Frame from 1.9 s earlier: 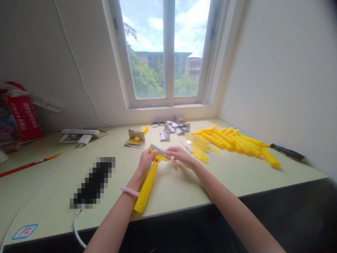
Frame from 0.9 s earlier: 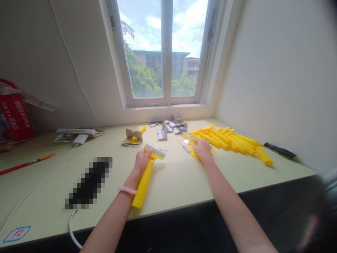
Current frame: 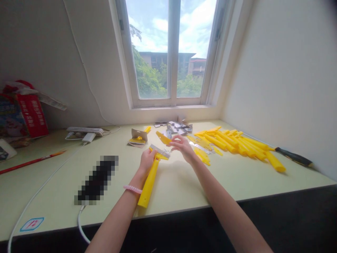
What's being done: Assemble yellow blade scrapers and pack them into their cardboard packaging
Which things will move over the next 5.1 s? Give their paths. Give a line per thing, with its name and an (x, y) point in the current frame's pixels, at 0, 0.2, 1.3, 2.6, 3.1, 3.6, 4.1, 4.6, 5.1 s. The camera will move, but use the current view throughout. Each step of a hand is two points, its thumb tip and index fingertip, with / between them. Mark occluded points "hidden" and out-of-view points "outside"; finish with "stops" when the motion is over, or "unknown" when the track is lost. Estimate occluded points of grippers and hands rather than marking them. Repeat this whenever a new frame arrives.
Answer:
yellow scraper handle: (150, 179) (150, 180) (150, 179) (153, 183) (153, 183) (154, 183) (157, 180) (150, 177) (151, 176)
yellow blade clamp plate: (164, 138) (158, 147) (158, 149) (158, 152) (157, 153) (158, 154) (161, 152) (158, 151) (156, 151)
left hand: (158, 150)/(157, 152) (157, 150)/(157, 151) (156, 148)/(158, 150) (151, 150)/(152, 151) (151, 150)/(153, 152) (151, 149)/(153, 151) (159, 148)/(163, 151) (160, 151)/(162, 153) (156, 150)/(156, 151)
right hand: (170, 144)/(171, 141) (164, 149)/(163, 148) (164, 155)/(162, 153) (165, 153)/(161, 151) (164, 154)/(160, 151) (163, 154)/(160, 151) (165, 151)/(163, 148) (168, 149)/(165, 146) (172, 155)/(170, 156)

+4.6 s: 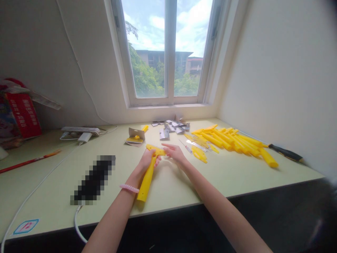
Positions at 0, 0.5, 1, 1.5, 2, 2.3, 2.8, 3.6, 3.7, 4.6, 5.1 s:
yellow scraper handle: (148, 176) (148, 175) (149, 176) (150, 181) (150, 182) (150, 182) (150, 181) (149, 176) stops
yellow blade clamp plate: (156, 150) (154, 149) (159, 152) (166, 158) (167, 160) (167, 160) (164, 157) (154, 150) stops
left hand: (157, 150)/(159, 151) (154, 149)/(154, 150) (159, 152)/(161, 152) (165, 157)/(167, 156) (165, 159)/(169, 156) (166, 158)/(169, 156) (164, 157)/(167, 155) (155, 150)/(155, 150) (155, 150)/(155, 150) (157, 150)/(160, 150) (157, 150)/(160, 150)
right hand: (165, 148)/(162, 144) (169, 154)/(168, 154) (171, 152)/(170, 153) (164, 148)/(164, 149) (161, 153)/(161, 153) (162, 153)/(161, 153) (166, 149)/(165, 149) (170, 152)/(167, 153) (170, 152)/(168, 154) (172, 154)/(170, 155) (164, 152)/(163, 152)

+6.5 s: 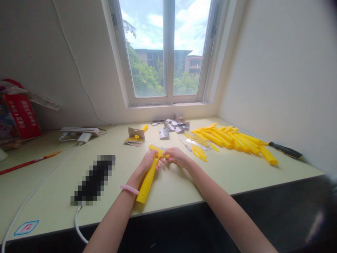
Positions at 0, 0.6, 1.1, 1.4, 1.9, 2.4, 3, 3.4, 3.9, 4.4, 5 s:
yellow scraper handle: (148, 178) (156, 156) (158, 156) (158, 156) (157, 157) (158, 157) (157, 156) (155, 152) (151, 156) (148, 159) (150, 163)
yellow blade clamp plate: (158, 151) (160, 149) (160, 149) (159, 148) (159, 148) (159, 148) (159, 148) (157, 144) (154, 131) (153, 135) (159, 139)
left hand: (159, 151)/(163, 155) (162, 160)/(164, 150) (158, 163)/(166, 150) (158, 162)/(166, 149) (159, 162)/(166, 151) (159, 162)/(165, 150) (158, 162)/(164, 150) (155, 158)/(161, 147) (157, 142)/(152, 133) (153, 145)/(150, 135) (158, 148)/(155, 139)
right hand: (164, 155)/(166, 156) (166, 153)/(166, 154) (167, 152)/(167, 153) (167, 151)/(166, 152) (168, 150)/(167, 152) (168, 150)/(166, 152) (167, 150)/(169, 153) (169, 143)/(166, 146) (171, 151)/(168, 152) (167, 150)/(166, 152) (168, 150)/(167, 151)

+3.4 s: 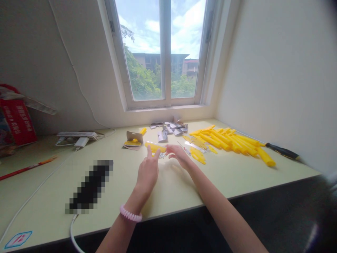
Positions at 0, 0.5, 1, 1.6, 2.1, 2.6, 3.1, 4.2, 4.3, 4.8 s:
yellow scraper handle: (153, 155) (149, 160) (146, 163) (149, 167) (151, 168) stops
yellow blade clamp plate: (155, 148) (152, 135) (152, 139) (157, 143) (162, 144) stops
small thin screwdriver: (186, 149) (186, 149) (186, 149) (186, 149) hidden hidden hidden (188, 141) (187, 136) (178, 141)
left hand: (153, 161)/(159, 150) (155, 146)/(150, 136) (152, 148)/(148, 139) (156, 152)/(153, 142) (161, 155)/(158, 144) (162, 156)/(159, 145) (162, 156)/(159, 145) (159, 155)/(156, 145) stops
right hand: (168, 146)/(164, 149) (169, 154)/(166, 155) (166, 153)/(164, 155) (167, 154)/(166, 155) (169, 146)/(169, 146) (168, 149)/(168, 149) (167, 149)/(169, 148) (188, 141)/(190, 141) (189, 136)/(190, 136) (182, 139)/(182, 138)

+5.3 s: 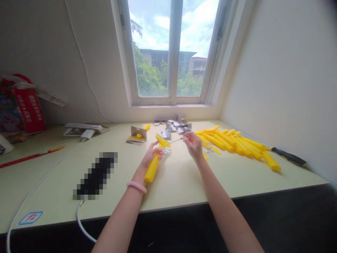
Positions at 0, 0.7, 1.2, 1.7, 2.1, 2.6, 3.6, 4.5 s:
right hand: (185, 138)/(184, 137) (184, 137)/(187, 143) (186, 136)/(186, 137) (185, 136)/(186, 137) (186, 137)/(186, 138) (185, 137)/(186, 138) (186, 137)/(187, 137) (183, 137)/(185, 138)

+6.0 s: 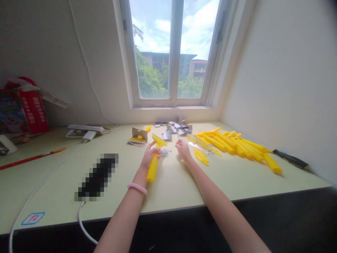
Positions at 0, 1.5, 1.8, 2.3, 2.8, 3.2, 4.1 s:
yellow scraper handle: (154, 164) (155, 167) (157, 169) (158, 170) (157, 168) stops
yellow blade clamp plate: (160, 141) (166, 144) (170, 146) (172, 147) (167, 144) (161, 143) (164, 145)
left hand: (161, 150)/(156, 141) (166, 154)/(164, 143) (170, 156)/(168, 145) (171, 158)/(170, 147) (167, 154)/(164, 143) (162, 151)/(157, 143) (165, 154)/(161, 144)
right hand: (178, 145)/(178, 144) (172, 143)/(172, 144) (171, 144)/(171, 144) (172, 144)/(172, 145) (178, 139)/(178, 139) (181, 139)/(180, 140) (179, 140)/(180, 142)

